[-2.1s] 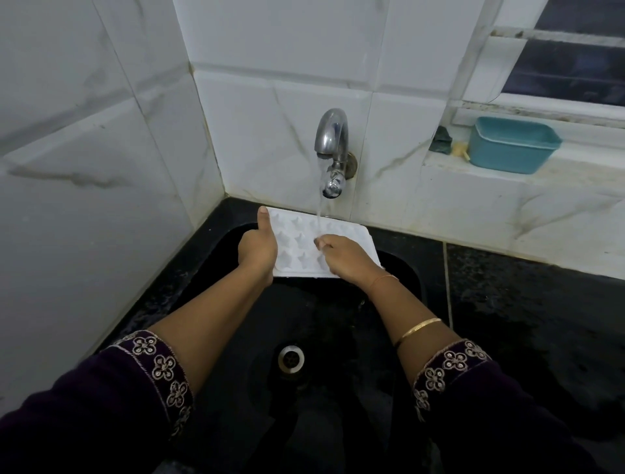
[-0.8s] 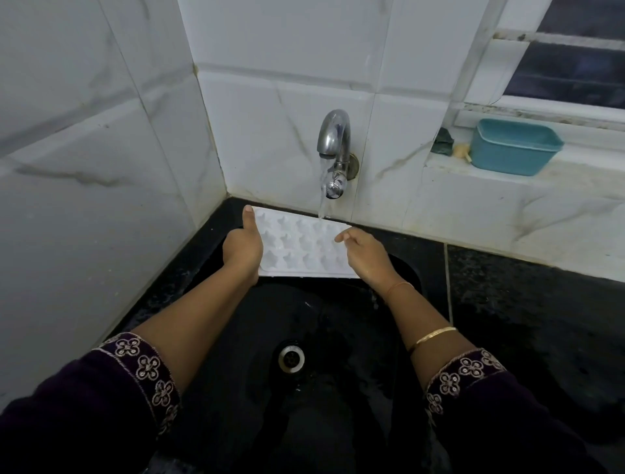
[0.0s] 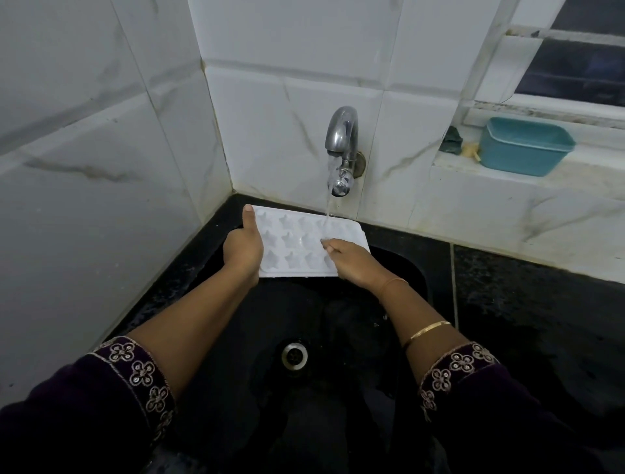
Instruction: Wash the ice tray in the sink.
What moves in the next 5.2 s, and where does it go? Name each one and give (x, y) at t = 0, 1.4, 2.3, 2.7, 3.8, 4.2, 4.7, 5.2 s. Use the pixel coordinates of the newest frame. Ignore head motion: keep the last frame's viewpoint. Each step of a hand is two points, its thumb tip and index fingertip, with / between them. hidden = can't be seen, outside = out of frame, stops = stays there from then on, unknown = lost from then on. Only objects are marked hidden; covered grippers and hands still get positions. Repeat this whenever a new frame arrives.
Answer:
white plastic ice tray: (308, 242) (304, 240) (305, 243) (303, 241) (284, 244) stops
left hand: (247, 203)/(255, 233) (239, 198)/(254, 233) (240, 204)/(257, 237) (236, 201)/(252, 238) (213, 202)/(228, 237) (214, 201)/(226, 239) (218, 206)/(236, 240) (217, 205)/(227, 241)
right hand: (328, 249)/(319, 242) (323, 246)/(313, 237) (328, 250)/(316, 247) (334, 240)/(321, 245) (324, 243)/(312, 254) (323, 239)/(313, 249) (326, 240)/(320, 254) (328, 244)/(314, 243)

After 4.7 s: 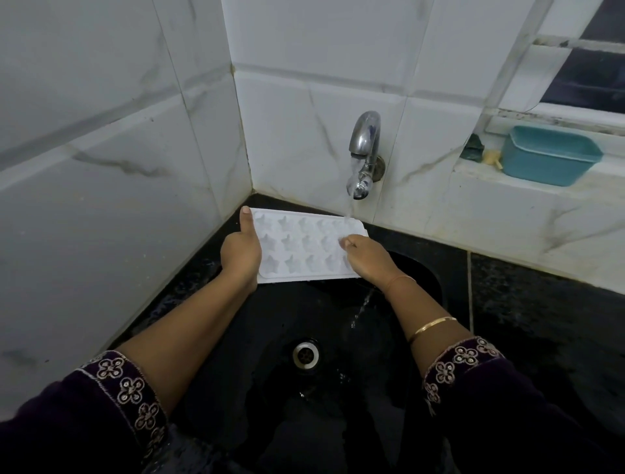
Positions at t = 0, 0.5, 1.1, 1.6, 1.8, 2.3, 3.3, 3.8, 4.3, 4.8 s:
white plastic ice tray: (308, 246) (304, 245) (303, 244) (287, 248) (287, 243) (296, 247) (289, 252) (292, 250) (305, 247) (333, 250)
left hand: (243, 204)/(258, 237) (242, 202)/(250, 237) (237, 201)/(251, 237) (216, 206)/(232, 229) (214, 202)/(229, 229) (225, 205)/(242, 235) (219, 211)/(236, 238) (222, 209)/(242, 242) (242, 200)/(255, 232) (326, 201)/(318, 229)
right hand: (344, 241)/(337, 255) (345, 245)/(331, 244) (340, 246)/(331, 241) (341, 241)/(332, 253) (339, 243)/(331, 239) (349, 246)/(337, 249) (338, 243)/(331, 262) (343, 247)/(335, 239) (352, 245)/(349, 257) (356, 242)/(347, 252)

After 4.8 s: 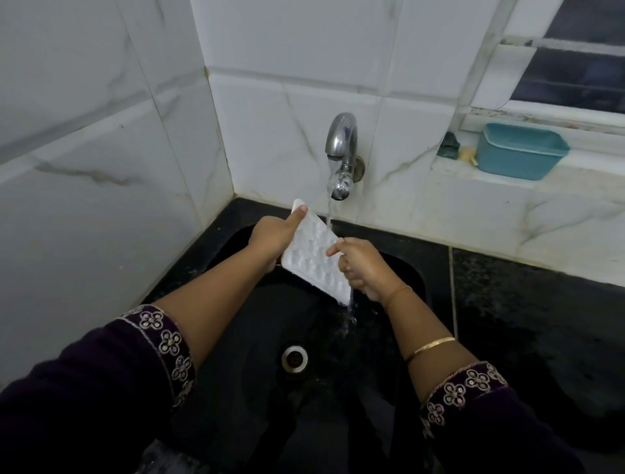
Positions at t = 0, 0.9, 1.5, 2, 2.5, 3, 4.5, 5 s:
white plastic ice tray: (315, 252) (356, 229) (351, 230) (357, 232) (355, 234) (352, 236) (333, 226) (337, 229)
left hand: (306, 203)/(300, 232) (320, 195)/(332, 210) (315, 197)/(326, 210) (318, 198)/(331, 211) (315, 201)/(326, 215) (312, 200)/(325, 217) (289, 197)/(307, 208) (291, 199)/(309, 213)
right hand: (338, 243)/(329, 253) (329, 226)/(315, 228) (332, 232)/(314, 230) (331, 234)/(316, 234) (329, 237)/(313, 235) (336, 231)/(322, 238) (336, 260)/(315, 241) (339, 253)/(315, 243)

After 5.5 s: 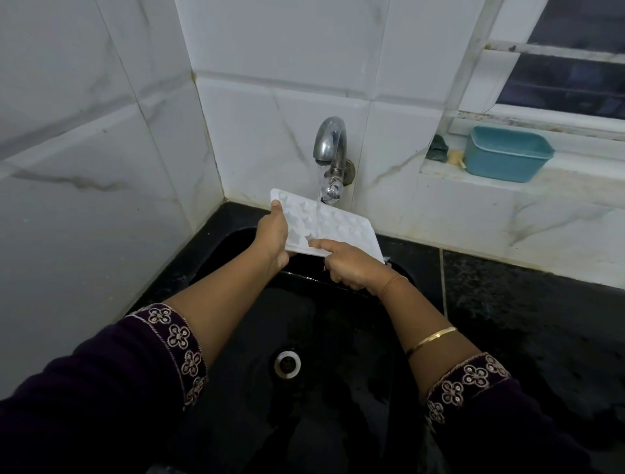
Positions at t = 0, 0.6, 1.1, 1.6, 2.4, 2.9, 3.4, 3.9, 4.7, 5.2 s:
white plastic ice tray: (325, 230) (325, 231) (310, 230) (309, 230) (314, 231) (311, 230) (311, 227) (298, 229) stops
left hand: (277, 202)/(296, 212) (276, 201)/(295, 216) (265, 201)/(285, 214) (255, 203)/(274, 216) (258, 204)/(276, 220) (257, 201)/(275, 217) (255, 199)/(270, 217) (242, 199)/(251, 217) (236, 199)/(246, 218) (232, 197)/(242, 217)
right hand: (333, 262)/(307, 243) (332, 270)/(305, 243) (347, 251)/(331, 237) (330, 265)/(308, 248) (330, 265)/(311, 245) (324, 269)/(306, 245) (331, 269)/(307, 240) (342, 258)/(327, 248) (326, 265)/(310, 246) (331, 266)/(310, 251)

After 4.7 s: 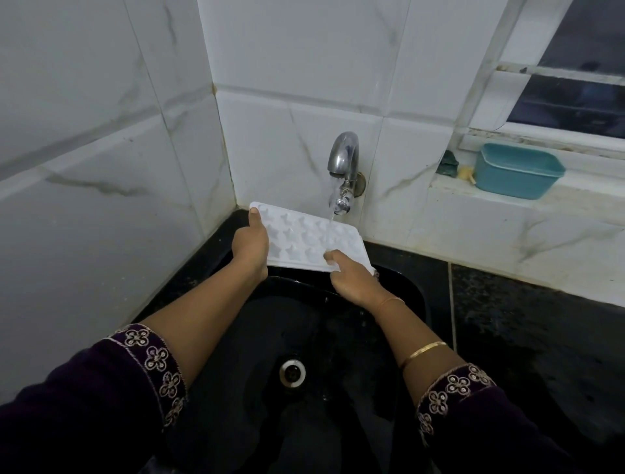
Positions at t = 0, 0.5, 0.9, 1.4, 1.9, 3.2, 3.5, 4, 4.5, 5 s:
white plastic ice tray: (309, 240) (306, 240) (305, 239) (301, 237) (283, 232) (290, 235) (290, 239) (281, 237) (275, 235) (276, 235)
left hand: (252, 207)/(260, 226) (248, 205)/(256, 225) (247, 206)/(256, 226) (243, 203)/(254, 223) (223, 193)/(237, 214) (229, 198)/(243, 218) (227, 201)/(238, 222) (215, 196)/(227, 221) (208, 190)/(216, 217) (210, 190)/(218, 217)
right hand: (337, 275)/(321, 255) (341, 276)/(322, 261) (342, 279)/(321, 259) (341, 274)/(325, 257) (327, 275)/(313, 252) (332, 276)/(319, 252) (339, 277)/(322, 256) (349, 263)/(339, 254) (332, 274)/(323, 253) (337, 279)/(321, 256)

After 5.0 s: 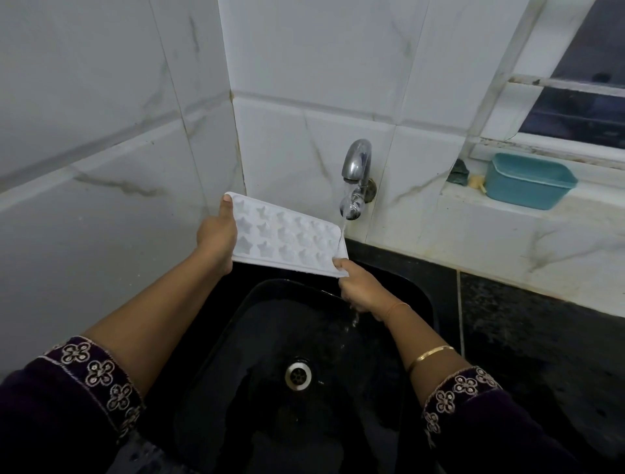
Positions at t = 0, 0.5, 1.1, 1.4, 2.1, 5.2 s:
white plastic ice tray: (286, 237) (287, 243) (286, 243) (285, 244) (324, 262) (350, 264)
left hand: (224, 193)/(230, 219) (224, 200)/(231, 226) (221, 200)/(231, 226) (223, 197)/(228, 225) (279, 211)/(286, 237) (324, 227)/(323, 247)
right hand: (345, 283)/(330, 260) (346, 278)/(334, 262) (346, 285)/(330, 258) (339, 276)/(326, 274) (303, 239)/(316, 223) (331, 215)/(329, 208)

